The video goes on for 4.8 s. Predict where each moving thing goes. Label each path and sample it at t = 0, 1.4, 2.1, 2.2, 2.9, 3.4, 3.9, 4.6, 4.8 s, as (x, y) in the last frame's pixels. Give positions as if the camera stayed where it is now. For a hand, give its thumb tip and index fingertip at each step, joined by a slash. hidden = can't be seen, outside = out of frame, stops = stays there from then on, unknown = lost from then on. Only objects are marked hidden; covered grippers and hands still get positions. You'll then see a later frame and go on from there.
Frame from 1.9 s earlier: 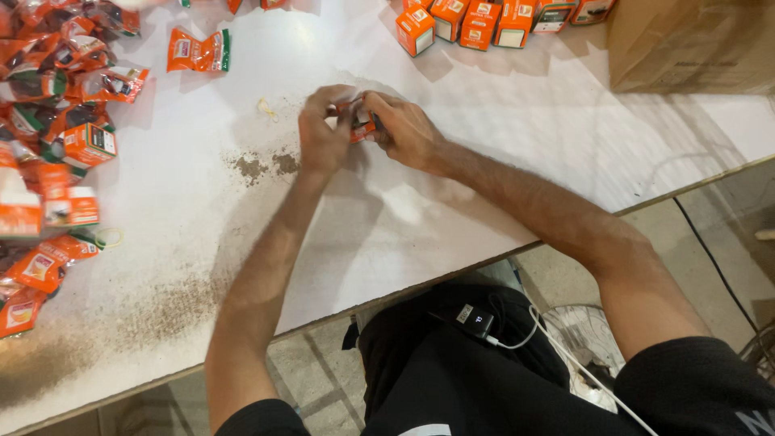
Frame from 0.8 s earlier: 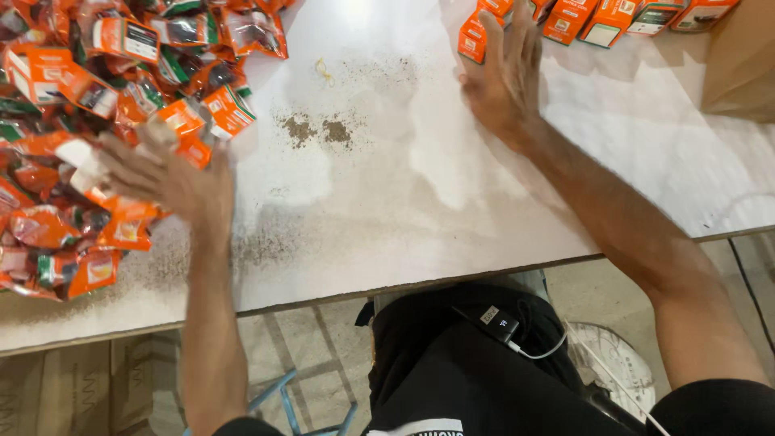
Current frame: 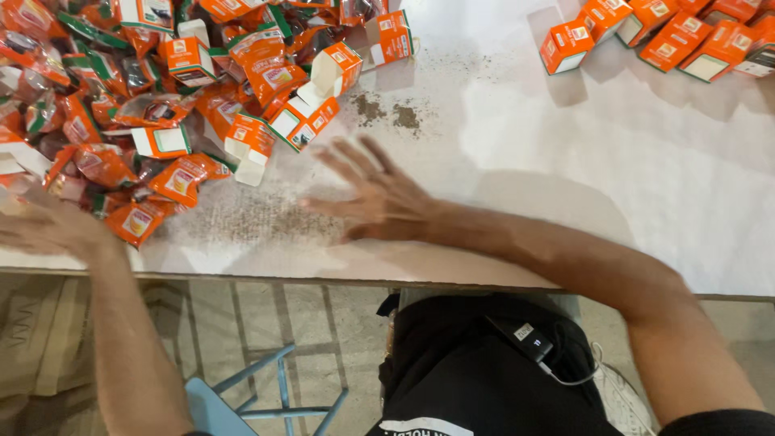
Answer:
small orange carton: (387, 39) (387, 39) (562, 100) (568, 115) (592, 129) (570, 122) (554, 144) (528, 136) (534, 137)
small orange carton: (303, 119) (446, 116) outside stops
orange and green plastic pouch: hidden hidden (511, 70) (511, 70) (511, 70) (499, 48) (542, 133) (508, 134) (505, 131)
orange and green plastic pouch: hidden (376, 130) (411, 70) (427, 78) (464, 92) stops
heap of orange pouches and cartons: hidden (362, 7) outside outside stops
right hand: (338, 244)/(306, 197) (453, 156)/(467, 72) (535, 119)/(546, 70) (541, 125)/(554, 93) (567, 148)/(584, 114) (531, 162)/(554, 116) (519, 173)/(537, 122) (507, 170)/(542, 116) (507, 170)/(518, 126)

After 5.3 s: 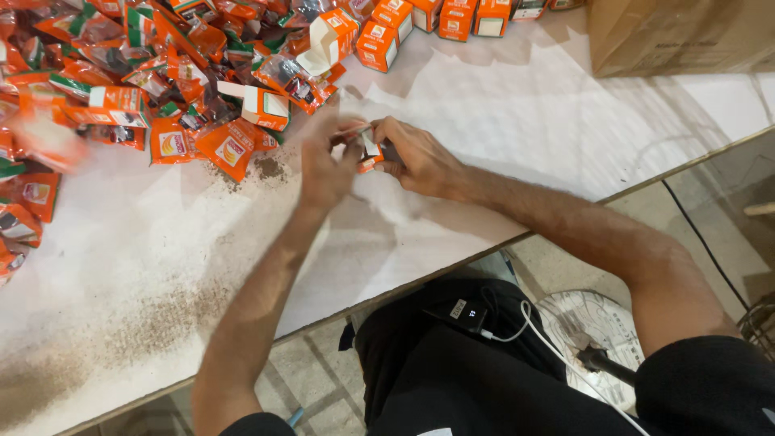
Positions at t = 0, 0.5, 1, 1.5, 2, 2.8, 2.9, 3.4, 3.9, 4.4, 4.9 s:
small orange carton: (369, 150) (370, 150) (470, 41) stops
small orange carton: (264, 107) (264, 107) (259, 106) (371, 126) (389, 143) (373, 139) (368, 137) (364, 142) (366, 142) (371, 142) (387, 82)
small orange carton: (332, 38) (332, 38) (332, 38) (332, 38) (332, 38) (332, 38) (332, 38) (332, 38) (332, 38) (332, 38) (343, 61)
orange and green plastic pouch: (294, 81) (294, 81) (294, 81) (324, 106) (367, 136) (359, 138) (357, 135) (361, 142) hidden hidden hidden
left hand: (360, 140)/(359, 126) (372, 163)/(367, 150) (279, 117)/(255, 96) (322, 139)/(339, 94) (351, 156)/(351, 134) (364, 133)/(345, 117) (363, 136)/(340, 117) (351, 137)/(365, 129) (367, 133)/(364, 118) (370, 154)/(366, 139) (344, 109)/(335, 95)
right hand: (376, 169)/(378, 138) (374, 170)/(371, 142) (378, 145)/(381, 77) (382, 156)/(374, 109) (378, 169)/(371, 125) (374, 166)/(373, 116) (377, 167)/(376, 114) (386, 164)/(365, 128) (386, 164)/(377, 137) (380, 161)/(387, 128) (403, 117)/(390, 91)

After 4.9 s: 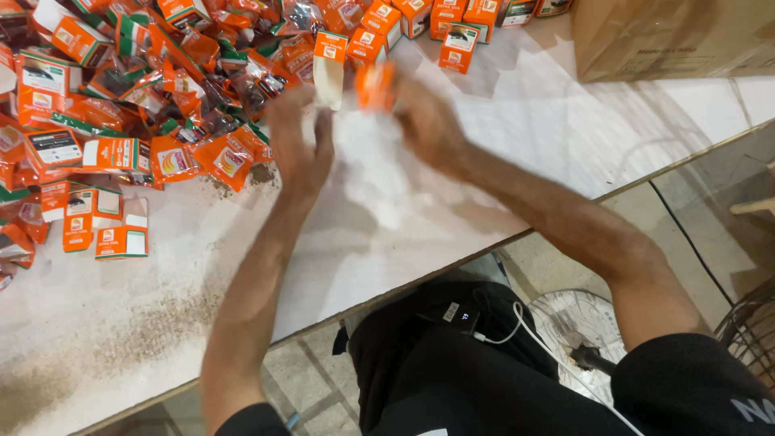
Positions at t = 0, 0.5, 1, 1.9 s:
small orange carton: (375, 87) (380, 70) stops
small orange carton: (329, 68) (382, 118) (374, 127) (365, 152)
orange and green plastic pouch: (297, 61) (316, 75) (291, 63) (349, 130)
left hand: (333, 115)/(324, 101) (320, 94)/(324, 69) (300, 71)/(294, 49) (362, 141)/(358, 127)
right hand: (392, 122)/(378, 96) (372, 140)/(370, 96) (372, 156)/(372, 114) (363, 175)/(363, 128)

